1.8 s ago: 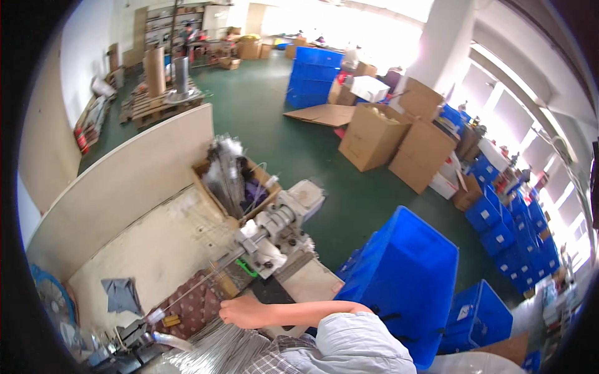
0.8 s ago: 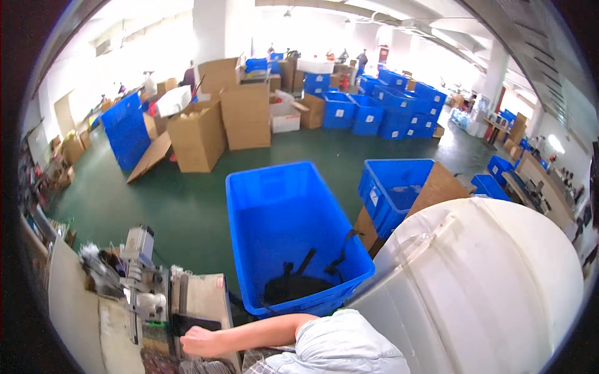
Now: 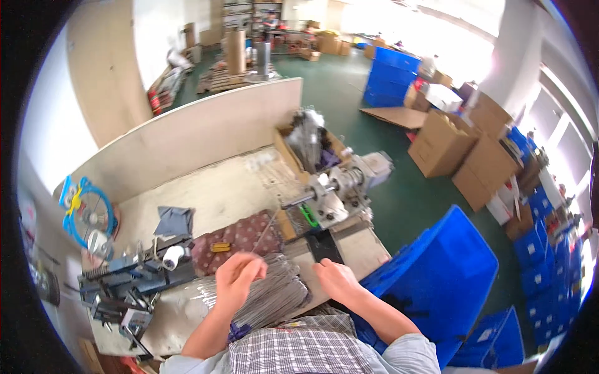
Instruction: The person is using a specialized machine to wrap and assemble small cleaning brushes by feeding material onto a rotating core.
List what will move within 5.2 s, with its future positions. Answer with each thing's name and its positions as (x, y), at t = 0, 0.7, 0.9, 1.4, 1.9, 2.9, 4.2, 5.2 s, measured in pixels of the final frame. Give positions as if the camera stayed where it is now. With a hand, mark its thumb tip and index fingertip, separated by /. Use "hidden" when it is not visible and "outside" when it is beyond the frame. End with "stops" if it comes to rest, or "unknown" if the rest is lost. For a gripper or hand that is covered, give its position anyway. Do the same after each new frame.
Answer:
white-handled clamp lever: (173, 257) (173, 257) (173, 257) (173, 257) (184, 258) (192, 256) stops
small yellow comb tool: (221, 248) (221, 248) (221, 248) (221, 248) (221, 248) hidden (239, 235) (208, 241)
wire brush stem: (301, 262) (263, 179) (246, 188) (219, 235) (239, 224) (231, 225) stops
left hand: (255, 264)/(258, 262) (268, 196)/(268, 194) (272, 205)/(274, 196) (214, 290)/(211, 285) (185, 258)/(206, 258) (168, 294)/(175, 296) (215, 243)/(220, 242) (203, 248)/(209, 245)
right hand: (321, 277)/(319, 274) (299, 197)/(295, 192) (278, 197)/(277, 196) (249, 221)/(249, 219) (203, 244)/(205, 242) (230, 254)/(226, 248) (241, 227)/(239, 222) (213, 242)/(205, 231)

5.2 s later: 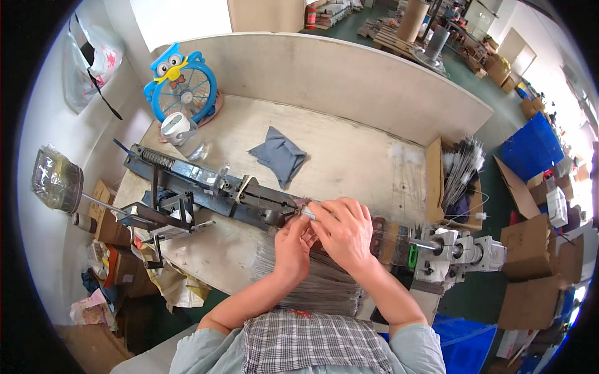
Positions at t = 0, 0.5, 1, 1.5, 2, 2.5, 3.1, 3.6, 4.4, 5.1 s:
small yellow comb tool: (309, 208) (311, 209) (317, 206) (316, 205) (316, 205) (314, 221) stops
wire brush stem: (351, 225) (351, 225) (351, 225) (351, 225) (351, 225) (351, 225) (351, 225) (351, 225) (351, 225) (366, 199)
wire brush stem: hidden hidden hidden hidden hidden hidden hidden hidden (454, 166) (372, 187)
tuft of white bristles: (308, 212) (304, 214) (299, 214) (306, 215) (309, 214) (327, 214) (327, 214) (327, 214) (327, 214) (356, 179)
black bristle cutter crank: (154, 263) (154, 263) (154, 263) (154, 263) (154, 263) (154, 263) (139, 250) (155, 262) stops
left hand: (301, 216)/(308, 216) (302, 218)/(305, 213) (297, 217)/(307, 214) (311, 219)/(312, 212) (303, 215)/(311, 213) (286, 220)/(307, 218) (132, 248)/(140, 250) (254, 237)/(261, 231) (355, 260)/(358, 259) (381, 224)/(382, 225)
right hand: (317, 222)/(318, 207) (318, 224)/(314, 211) (317, 222)/(312, 209) (327, 225)/(325, 212) (331, 225)/(334, 213) (345, 234)/(346, 225) (362, 277)/(364, 274) (373, 270)/(372, 269) (459, 230)/(457, 222) (407, 222)/(408, 217)

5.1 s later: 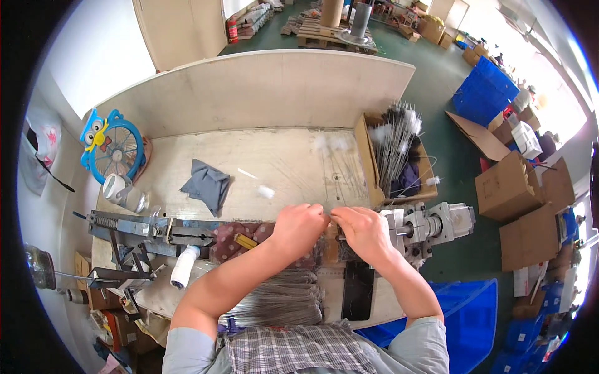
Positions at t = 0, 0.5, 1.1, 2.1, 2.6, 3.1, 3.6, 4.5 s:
white-handled clamp lever: (184, 267) (184, 267) (184, 267) (229, 265) stops
small yellow comb tool: (245, 241) (245, 241) (245, 241) (245, 241) (245, 241) (245, 238) (255, 248) (249, 227)
wire brush stem: (285, 194) (286, 177) (261, 231) (276, 238) stops
tuft of white bristles: hidden hidden hidden hidden hidden hidden (219, 264) (240, 231)
left hand: (316, 226)/(317, 226) (308, 198)/(307, 198) (300, 230)/(301, 220) (236, 256)/(236, 253) (187, 268)/(188, 267) (157, 274)/(166, 274) (209, 275)/(215, 275) (233, 241)/(240, 242)
right hand: (338, 218)/(337, 212) (333, 220)/(332, 215) (311, 239)/(311, 234) outside outside (253, 240)/(252, 229) (273, 248)/(264, 236) (260, 230)/(260, 220)

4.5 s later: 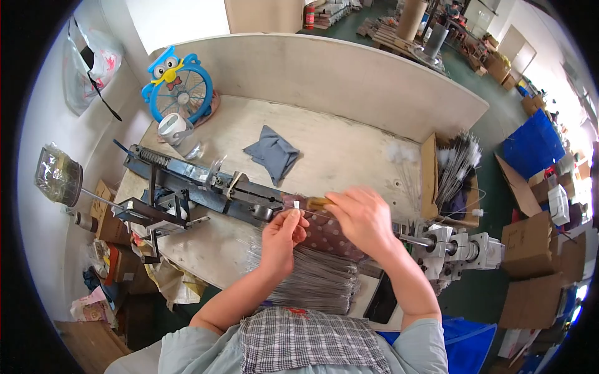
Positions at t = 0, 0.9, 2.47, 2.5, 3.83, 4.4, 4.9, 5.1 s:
white-handled clamp lever: (281, 235) (281, 235) (281, 235) (281, 235) (281, 235) (281, 235) (298, 237) (250, 228)
small yellow comb tool: (318, 203) (306, 210) (304, 202) (303, 202) (305, 222) stops
tuft of white bristles: (297, 206) (298, 206) (299, 211) (298, 211) (313, 212) stops
left hand: (294, 212)/(300, 215) (286, 209)/(296, 207) (295, 212)/(295, 206) (295, 212)/(295, 207) (185, 243)/(190, 239) (170, 247)/(176, 244) (307, 225)/(313, 234) (238, 209)/(260, 229)
right hand: (331, 208)/(333, 199) (304, 212)/(308, 199) (310, 218)/(307, 202) (311, 218)/(307, 202) (342, 281)/(344, 279) (361, 266)/(360, 263) (374, 264)/(369, 257) (377, 274)/(373, 266)

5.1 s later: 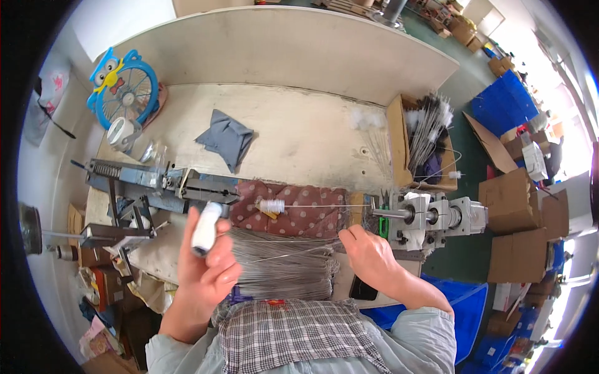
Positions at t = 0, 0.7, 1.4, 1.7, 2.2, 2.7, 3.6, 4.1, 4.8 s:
white-handled clamp lever: (207, 229) (190, 222) (190, 222) (196, 222) (248, 227) (237, 228) (237, 228) (237, 228) hidden
small yellow comb tool: (268, 211) (268, 211) (268, 211) (268, 211) (268, 211) (268, 211) (270, 205) (311, 199) (265, 191)
wire brush stem: (314, 206) (313, 188) hidden hidden hidden hidden hidden hidden hidden
wire brush stem: (299, 252) (340, 146) (255, 195) (296, 204) stops
tuft of white bristles: (271, 206) (277, 187) hidden hidden hidden hidden hidden hidden hidden
tuft of white bristles: hidden hidden hidden hidden hidden hidden hidden (285, 197) (257, 190)
left hand: (190, 210)/(214, 230) (342, 192)/(343, 191) (246, 243)/(246, 234) (201, 210)/(221, 216) (241, 212)/(250, 214) (236, 227)/(231, 217) (164, 233)/(168, 233) (283, 208)/(290, 209) (253, 197)/(262, 201)
right hand: (355, 251)/(348, 243) (373, 187)/(373, 181) (254, 205)/(258, 200) (246, 198)/(253, 196) (311, 164)/(317, 162) (368, 150)/(370, 148) (280, 205)/(284, 194) (323, 202)/(320, 192) (273, 189)/(273, 185)

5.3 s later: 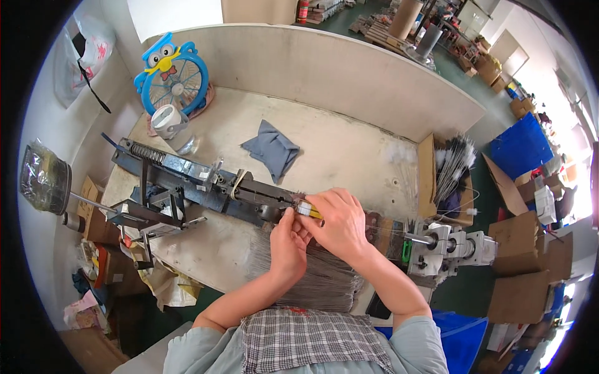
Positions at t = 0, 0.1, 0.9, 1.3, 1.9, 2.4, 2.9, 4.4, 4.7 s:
white-handled clamp lever: (291, 236) (291, 236) (291, 236) (291, 236) (291, 236) (291, 236) (291, 236) (291, 236) (304, 233)
tuft of white bristles: (304, 209) (305, 207) (307, 209) (304, 209) (310, 210) (307, 209) (311, 210) (322, 213) (322, 213)
left hand: (287, 211)/(306, 208) (291, 212)/(306, 209) (298, 213)/(304, 210) (301, 213)/(305, 211) (306, 213)/(307, 208) (309, 216)/(308, 211) (283, 210)/(304, 206) (226, 237)/(233, 232) (328, 234)/(328, 236)
right hand: (309, 217)/(313, 202) (310, 214)/(314, 200) (321, 219)/(318, 205) (318, 219)/(317, 206) (323, 220)/(323, 207) (324, 222)/(321, 210) (332, 220)/(335, 210) (374, 276)/(369, 269) (384, 275)/(379, 264)

